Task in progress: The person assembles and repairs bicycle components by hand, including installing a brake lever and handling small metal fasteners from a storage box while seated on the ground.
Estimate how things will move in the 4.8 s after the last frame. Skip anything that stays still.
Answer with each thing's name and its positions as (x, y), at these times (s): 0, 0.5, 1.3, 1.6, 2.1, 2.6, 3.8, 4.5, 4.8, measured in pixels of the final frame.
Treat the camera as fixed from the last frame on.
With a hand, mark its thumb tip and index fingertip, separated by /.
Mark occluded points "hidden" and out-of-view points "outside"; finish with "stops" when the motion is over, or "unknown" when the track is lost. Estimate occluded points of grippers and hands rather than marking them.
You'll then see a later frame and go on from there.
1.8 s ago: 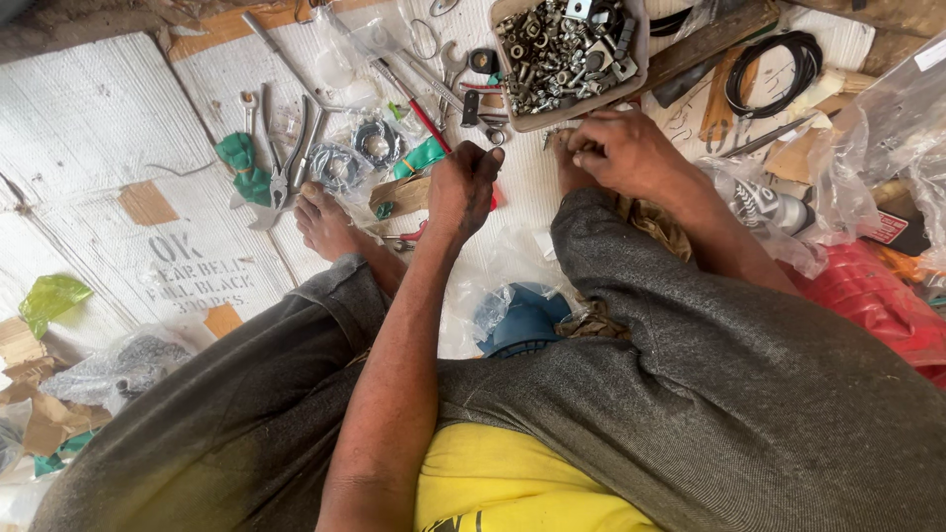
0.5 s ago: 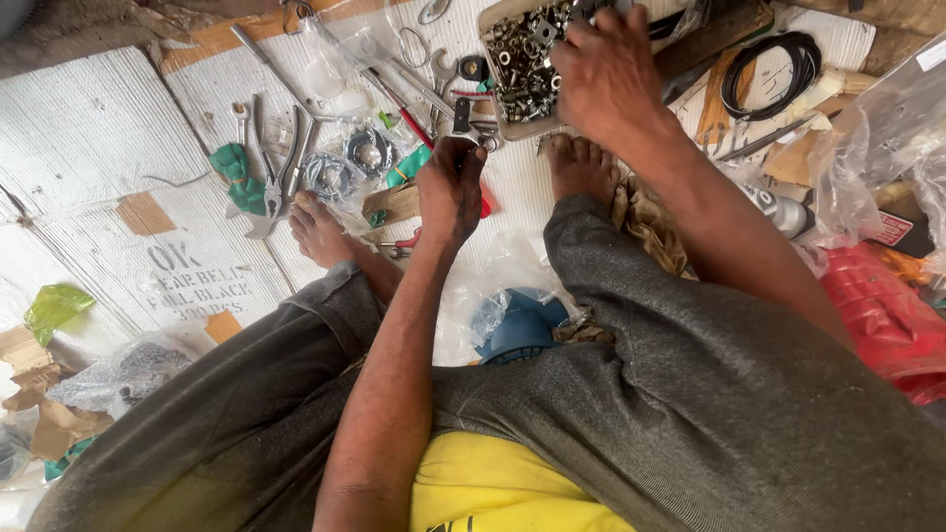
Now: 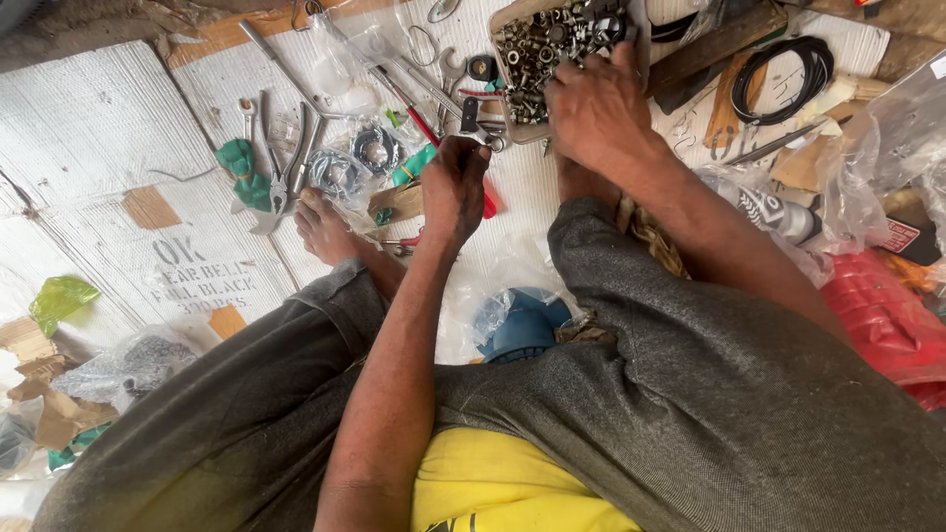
small metal nut: hidden hidden hidden hidden hidden hidden (566, 121) (561, 163) (558, 163)
left hand: (483, 149)/(476, 153) (481, 152)/(477, 157) (478, 153)/(471, 160) (477, 156)/(470, 163) (476, 157)/(469, 164) (477, 158)/(470, 165) (508, 142)/(517, 154) (531, 148)/(551, 179) (535, 151)/(545, 181)
right hand: (562, 99)/(567, 102) (584, 66)/(554, 50) (567, 81)/(554, 46) (566, 73)/(566, 63) (585, 51)/(568, 52) (576, 41)/(565, 45) (574, 126)/(585, 117) (578, 175)/(572, 158) (569, 169)/(568, 159)

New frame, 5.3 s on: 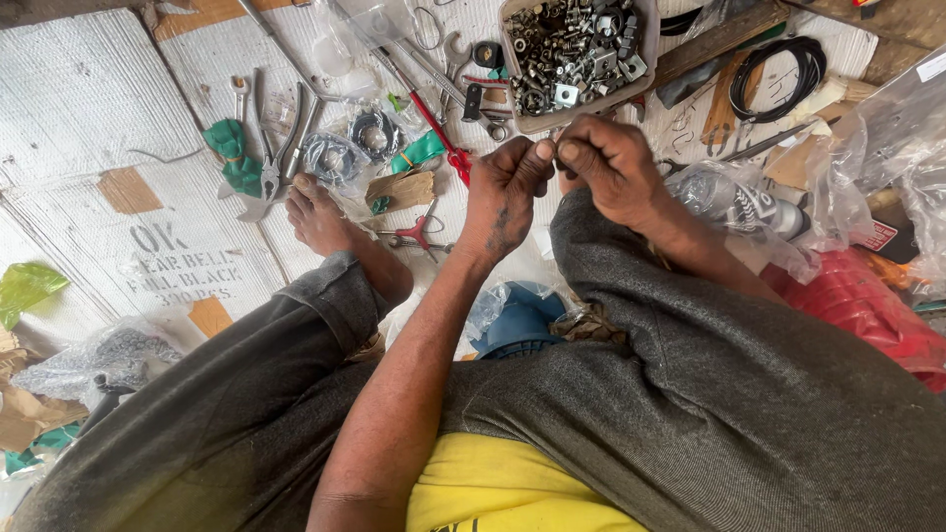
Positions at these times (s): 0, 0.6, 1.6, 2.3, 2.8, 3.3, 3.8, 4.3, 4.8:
plastic box of nuts and bolts: (576, 53) (576, 53) (576, 53) (576, 53) (576, 53) (580, 34) (599, 25) stops
left hand: (550, 142)/(548, 174) (536, 142)/(535, 175) (501, 129)/(509, 171) (492, 129)/(501, 165) stops
right hand: (568, 147)/(564, 157) (549, 150)/(546, 167) (601, 10)/(599, 24) (558, 28)/(549, 23) (599, 51)/(584, 36) outside (571, 22)/outside (586, 30)/(583, 18) (600, 38)/(608, 28)

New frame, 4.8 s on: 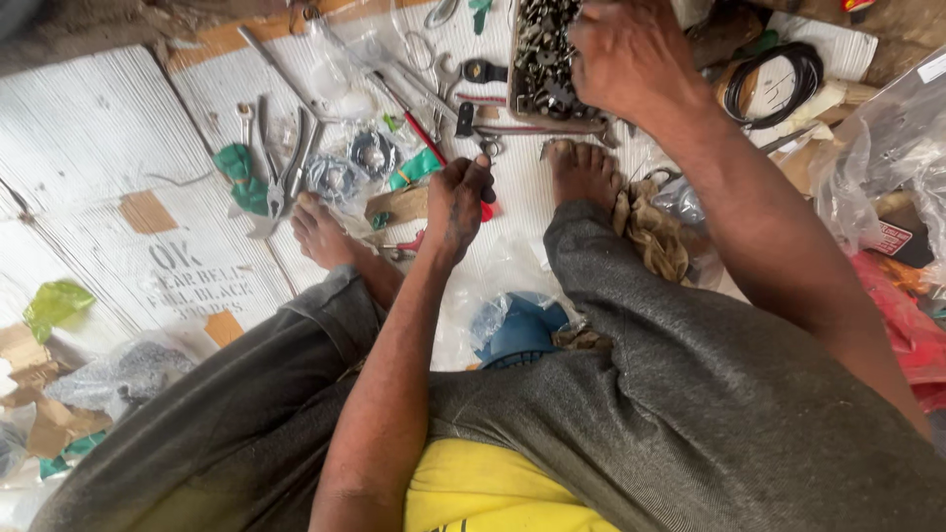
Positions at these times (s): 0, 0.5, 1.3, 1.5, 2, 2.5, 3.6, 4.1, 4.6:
plastic box of nuts and bolts: (573, 49) (571, 56) (573, 86) (574, 87) (576, 84) (574, 96) stops
right hand: (581, 65)/(589, 56) (550, 112)/(549, 74) (554, 116)/(565, 96) (569, 144)/(559, 119) (549, 94)/(553, 79) (573, 131)/(565, 93) (618, 80)/(605, 62) (609, 80)/(600, 74) (610, 66)/(603, 62)

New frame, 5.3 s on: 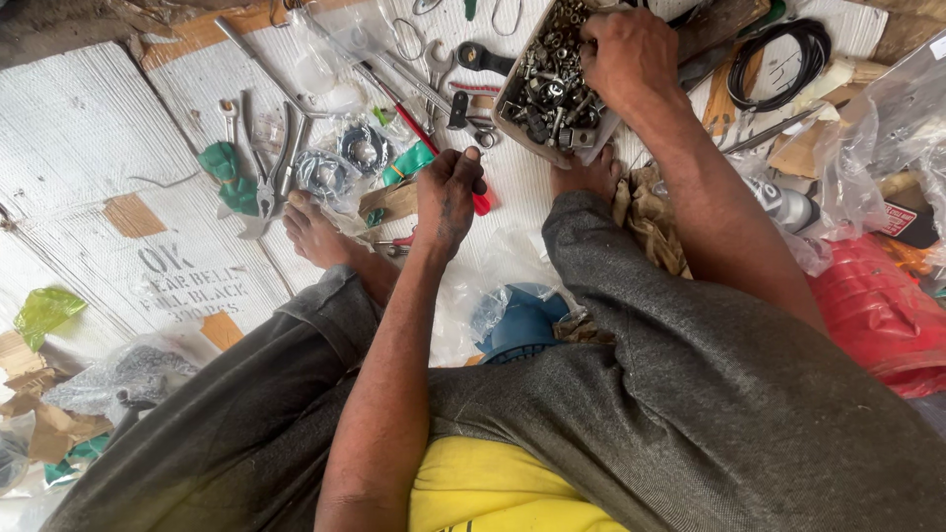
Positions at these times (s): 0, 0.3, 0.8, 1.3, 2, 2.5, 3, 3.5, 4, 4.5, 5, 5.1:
small thin bolt: hidden hidden hidden hidden hidden (515, 151) (553, 168) (565, 169) (558, 168) hidden hidden hidden
small metal nut: hidden hidden hidden hidden hidden hidden (609, 159) (580, 165) (565, 166) hidden hidden hidden
left hand: (474, 149)/(479, 180) (473, 149)/(481, 178) (473, 152)/(480, 179) (477, 155)/(485, 181) (491, 158)/(492, 179) (502, 149)/(518, 172) (537, 154)/(545, 185) (547, 160)/(561, 184) (546, 155)/(547, 190) (555, 163)/(543, 187) (556, 172)/(538, 188) (548, 168)/(535, 198)
right hand: (587, 53)/(591, 40) (590, 43)/(591, 40) (607, 54)/(603, 51) (609, 56)/(607, 52) (604, 52)/(601, 42) (610, 120)/(616, 115) (622, 169)/(617, 149) (584, 164)/(593, 122) (574, 168)/(575, 134) (565, 172)/(562, 156) (569, 162)/(553, 159) (563, 167)/(549, 170)

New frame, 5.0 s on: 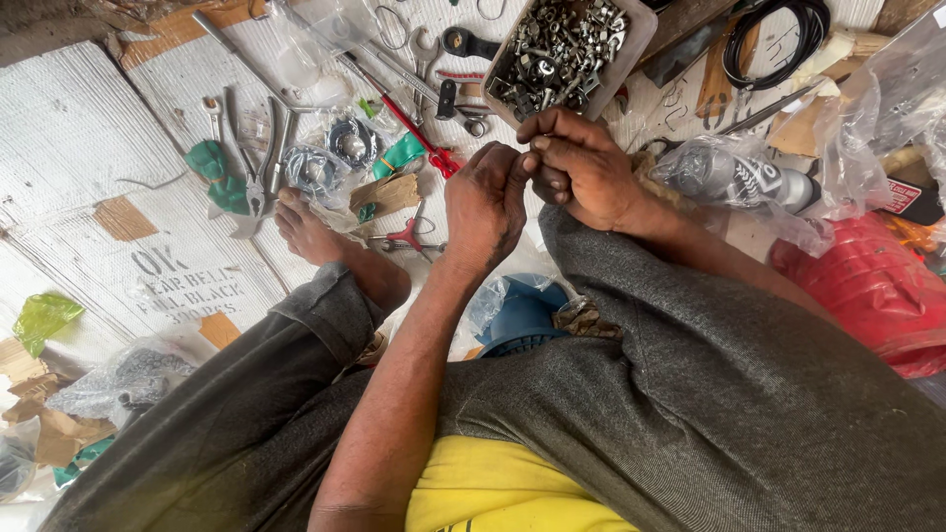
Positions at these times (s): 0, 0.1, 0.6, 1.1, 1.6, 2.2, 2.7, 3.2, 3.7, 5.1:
plastic box of nuts and bolts: (568, 53) (568, 53) (568, 53) (568, 53) (568, 53) (557, 69) (564, 81) (554, 87) (544, 92) (556, 67)
small thin bolt: hidden hidden hidden hidden hidden (508, 156) (496, 151) (486, 161) (480, 169) hidden
left hand: (533, 156)/(517, 173) (525, 152)/(515, 183) (515, 149)/(511, 180) (511, 152)/(510, 181) (502, 148)/(507, 185) (502, 151)/(495, 179) (489, 148)/(488, 176) (481, 161)/(478, 177) (474, 178)/(472, 183) (487, 92)/(472, 94)
right hand: (546, 143)/(530, 141) (541, 148)/(528, 152) (532, 152)/(526, 166) (526, 157)/(522, 165) (518, 154)/(519, 164) (597, 61)/(557, 29) (578, 144)/(568, 115) unknown

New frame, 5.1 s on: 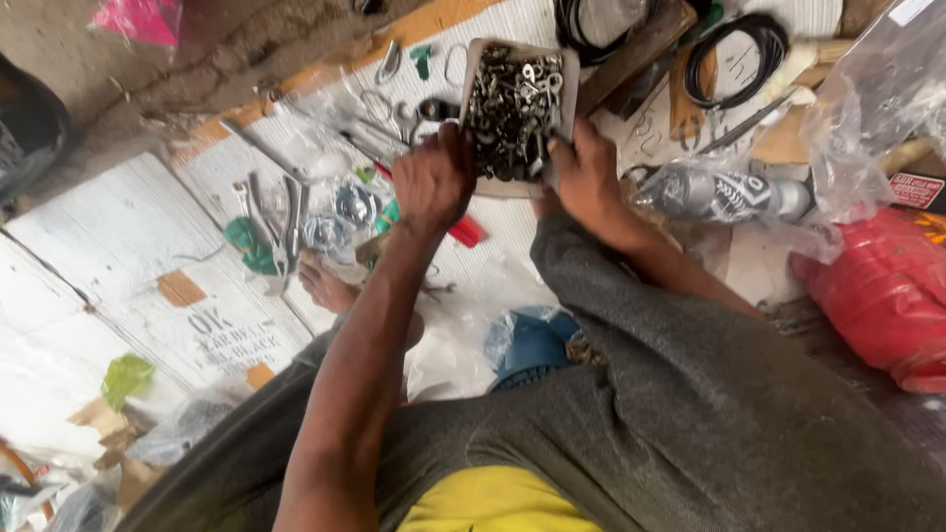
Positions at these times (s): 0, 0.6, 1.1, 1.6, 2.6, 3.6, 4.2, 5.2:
plastic box of nuts and bolts: (517, 115) (520, 122) (511, 131) (505, 116) (502, 123) (507, 119) (504, 129) (496, 114)
left hand: (465, 143)/(454, 146) (464, 139)/(456, 133) (453, 155)/(447, 149) (454, 149)/(446, 138) (457, 159)/(447, 146) (458, 164)/(448, 134) (455, 164)/(450, 145) (443, 149)/(446, 140)
right hand: (557, 148)/(556, 136) (568, 143)/(567, 136) (552, 152)/(556, 139) (554, 141)/(556, 132) (552, 144)/(556, 132) (558, 139)/(570, 138) (504, 178)/(486, 151) (523, 206)/(504, 192)

